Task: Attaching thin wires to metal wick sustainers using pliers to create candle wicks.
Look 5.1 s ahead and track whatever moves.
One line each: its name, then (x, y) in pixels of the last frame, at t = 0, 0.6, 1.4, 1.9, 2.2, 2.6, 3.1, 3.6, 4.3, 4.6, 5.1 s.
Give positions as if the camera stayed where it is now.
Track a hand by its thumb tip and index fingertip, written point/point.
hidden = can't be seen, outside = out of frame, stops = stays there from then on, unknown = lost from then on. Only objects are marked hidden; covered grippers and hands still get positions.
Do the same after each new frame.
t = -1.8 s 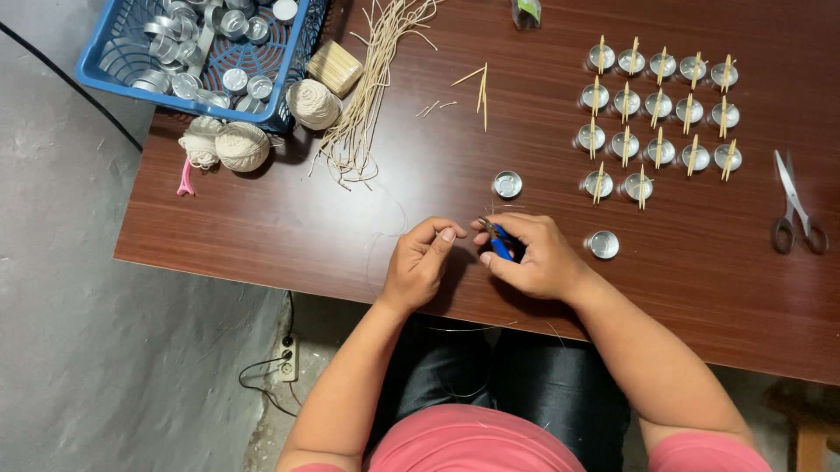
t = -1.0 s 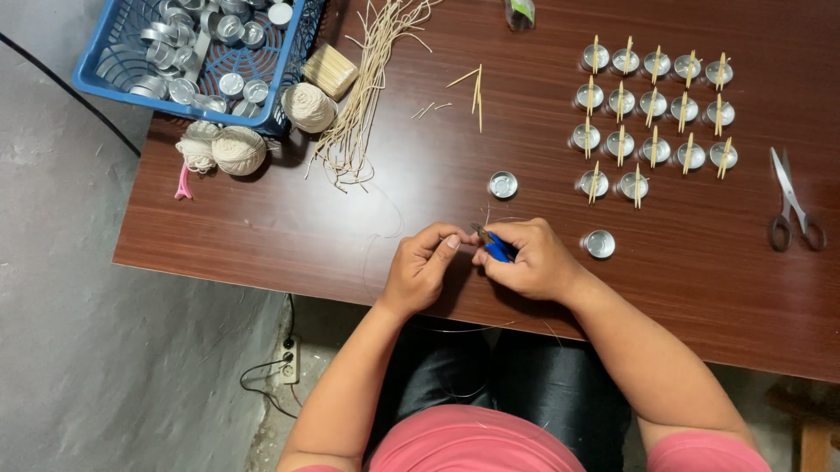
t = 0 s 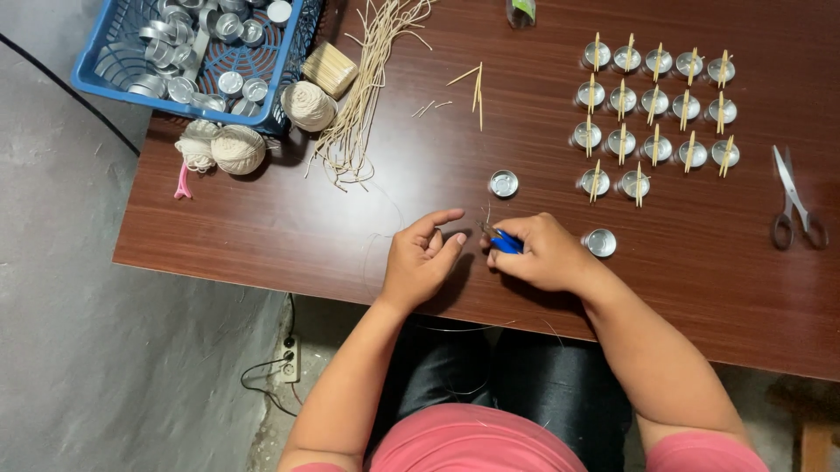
blue-handled pliers: (504, 241) (505, 246) (530, 220) (521, 243) (502, 257) (500, 258) (535, 234) (501, 240) (503, 238) (504, 239) (493, 246)
left hand: (459, 237)/(461, 215) (462, 236)/(469, 232) (461, 235)/(461, 217) (442, 231)/(461, 243) (452, 231)/(469, 249) (456, 233)/(463, 258) (444, 230)/(460, 248) (450, 232)/(460, 249) (454, 233)/(465, 252) (454, 232)/(465, 252) (466, 235)/(474, 238)
right hand: (485, 258)/(487, 256) (488, 264)/(481, 262) (511, 237)/(507, 223) (499, 263)/(482, 232) (483, 273)/(462, 233) (483, 278)/(461, 238) (511, 251)/(497, 209) (480, 254)/(470, 227) (483, 251)/(474, 230) (484, 251)/(477, 237) (482, 256)/(475, 245)

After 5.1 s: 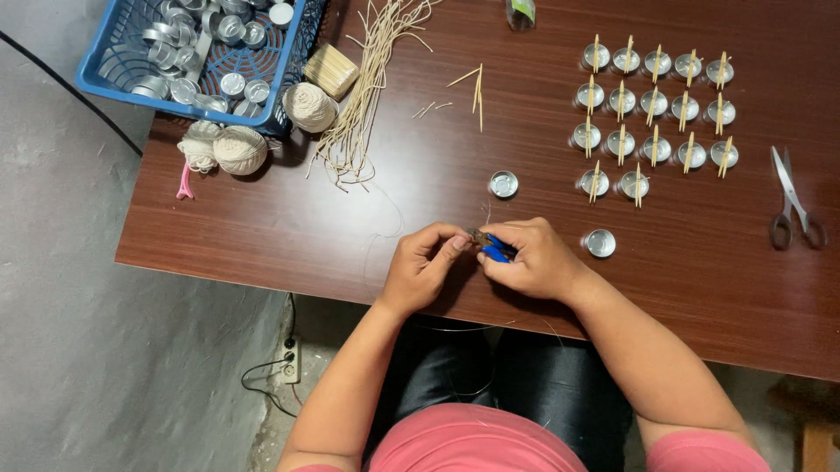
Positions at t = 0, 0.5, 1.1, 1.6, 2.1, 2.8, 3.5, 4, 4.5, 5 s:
blue-handled pliers: (493, 246) (490, 249) (494, 246) (496, 245) (496, 245) (503, 239) (490, 259) (493, 252) (522, 223) (509, 228)
left hand: (466, 235)/(474, 238) (462, 232)/(472, 237) (464, 232)/(477, 234) (462, 230)/(473, 232) (462, 230)/(475, 232) (446, 226)/(456, 226) (460, 239)/(463, 238) (444, 225)/(452, 227) (434, 220)/(445, 230) (442, 224)/(456, 230)
right hand: (482, 256)/(475, 245) (478, 264)/(470, 247) (480, 261)/(471, 242) (481, 261)/(472, 238) (479, 259)/(471, 239) (492, 247)/(487, 231) (486, 271)/(479, 259) (489, 263)/(480, 251) (506, 239)/(499, 200) (494, 230)/(496, 202)

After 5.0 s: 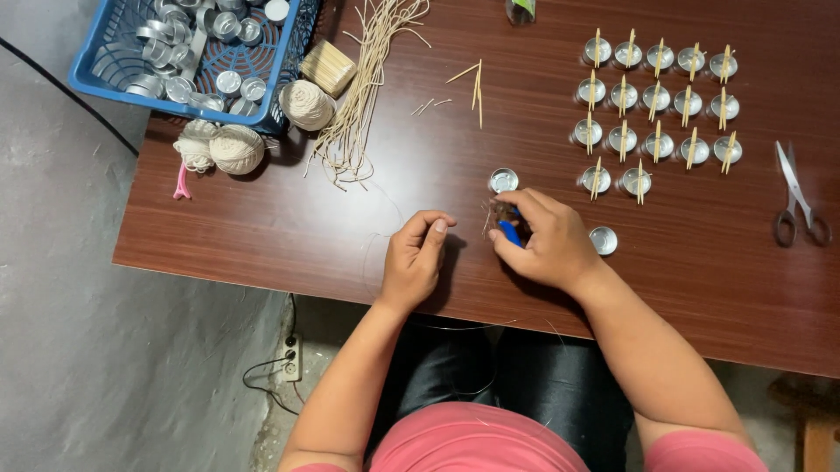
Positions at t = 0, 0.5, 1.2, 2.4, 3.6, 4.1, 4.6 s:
blue-handled pliers: (509, 227) (493, 238) (483, 246) (477, 250) (460, 258) (461, 258) (476, 248)
left hand: (441, 224)/(455, 229) (453, 225)/(467, 225) (479, 252)/(473, 246) (465, 240)/(466, 250) (446, 235)/(446, 254) (451, 235)/(450, 254) (464, 238)/(467, 246)
right hand: (494, 229)/(496, 201) (481, 248)/(480, 218) (471, 263)/(472, 222) (483, 260)/(476, 252) (509, 210)/(505, 213) (518, 197)/(509, 191) (468, 262)/(477, 271)

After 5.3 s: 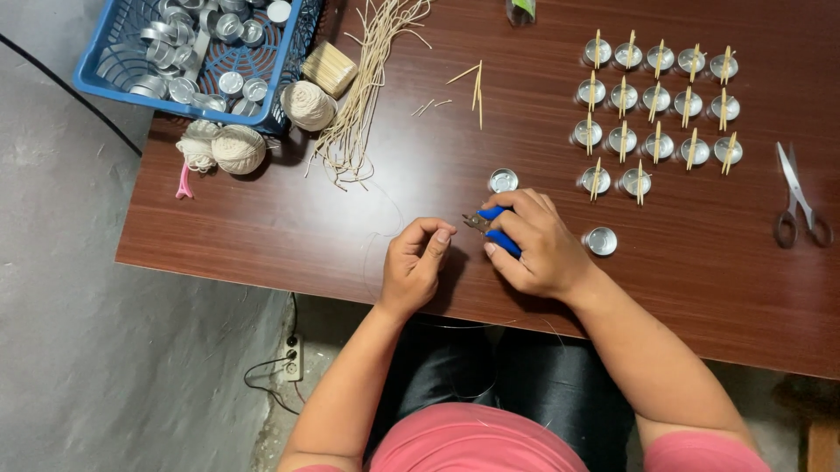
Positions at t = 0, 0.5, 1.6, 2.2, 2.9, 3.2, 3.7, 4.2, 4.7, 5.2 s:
blue-handled pliers: (492, 227) (486, 236) (489, 238) (492, 236) (490, 242) (489, 242) (511, 232) (530, 203) (511, 233) (544, 215)
left hand: (443, 230)/(457, 232) (446, 230)/(455, 234) (451, 228)/(458, 232) (454, 233)/(460, 235) (464, 235)/(467, 230) (445, 224)/(450, 222) (476, 250)/(479, 249) (445, 233)/(460, 229) (470, 241)/(481, 243) (466, 237)/(475, 242)
right hand: (484, 246)/(496, 237) (479, 249)/(498, 247) (478, 245)/(487, 215) (495, 237)/(498, 233) (493, 248)/(500, 239) (488, 246)/(491, 232) (482, 236)/(484, 228) (524, 213)/(519, 197) (479, 240)/(484, 232) (507, 212)/(517, 209)

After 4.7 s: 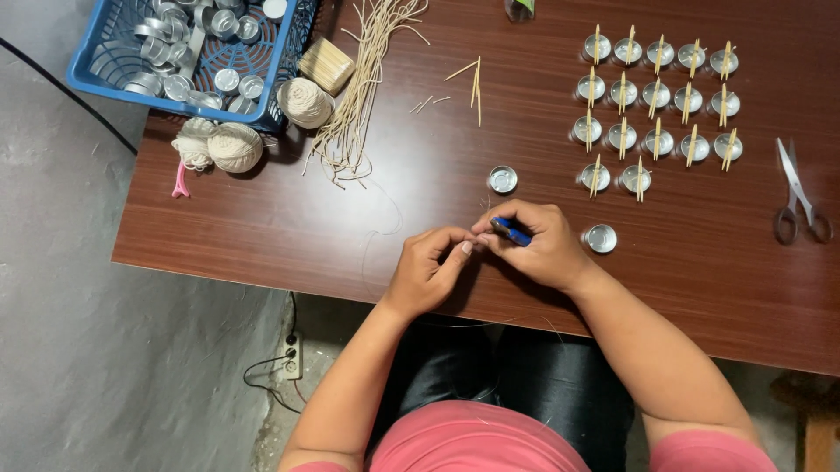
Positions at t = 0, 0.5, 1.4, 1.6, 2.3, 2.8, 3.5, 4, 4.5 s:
blue-handled pliers: (511, 231) (543, 212) (488, 232) (488, 235) (491, 236) (498, 232) (493, 238) (522, 220) (528, 202)
left hand: (469, 239)/(480, 240) (465, 235)/(474, 240) (451, 226)/(462, 232) (452, 226)/(462, 233) (452, 226)/(461, 232) (445, 225)/(455, 229) (450, 224)/(456, 223) (473, 242)/(475, 241) (464, 239)/(465, 228)
right hand: (478, 238)/(483, 230) (506, 209)/(516, 206) (484, 245)/(478, 217) (485, 248)/(478, 221) (493, 244)/(484, 230) (500, 233)/(498, 223) (492, 247)/(491, 231) (484, 226)/(490, 215) (516, 212)/(513, 194)

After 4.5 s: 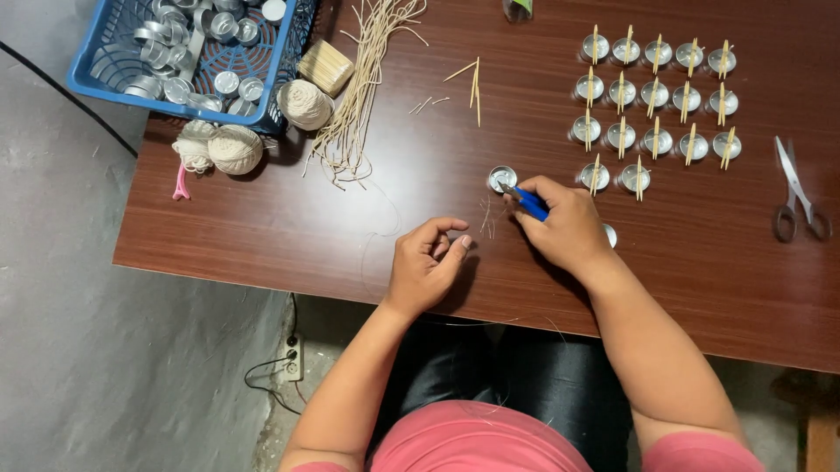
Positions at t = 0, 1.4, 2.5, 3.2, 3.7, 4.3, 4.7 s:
blue-handled pliers: (528, 202) (531, 208) (489, 236) (494, 237) (490, 251) (509, 237) (524, 215)
left hand: (464, 239)/(465, 229) (447, 227)/(458, 233) (448, 224)/(458, 231) (449, 225)/(457, 232) (466, 240)/(468, 234) (460, 233)/(462, 230) (457, 233)/(451, 208)
right hand: (516, 212)/(513, 195) (506, 215)/(512, 199) (487, 249)/(479, 228) (493, 246)/(488, 233) (486, 261)/(486, 248) (488, 250)/(472, 219) (514, 227)/(500, 197)

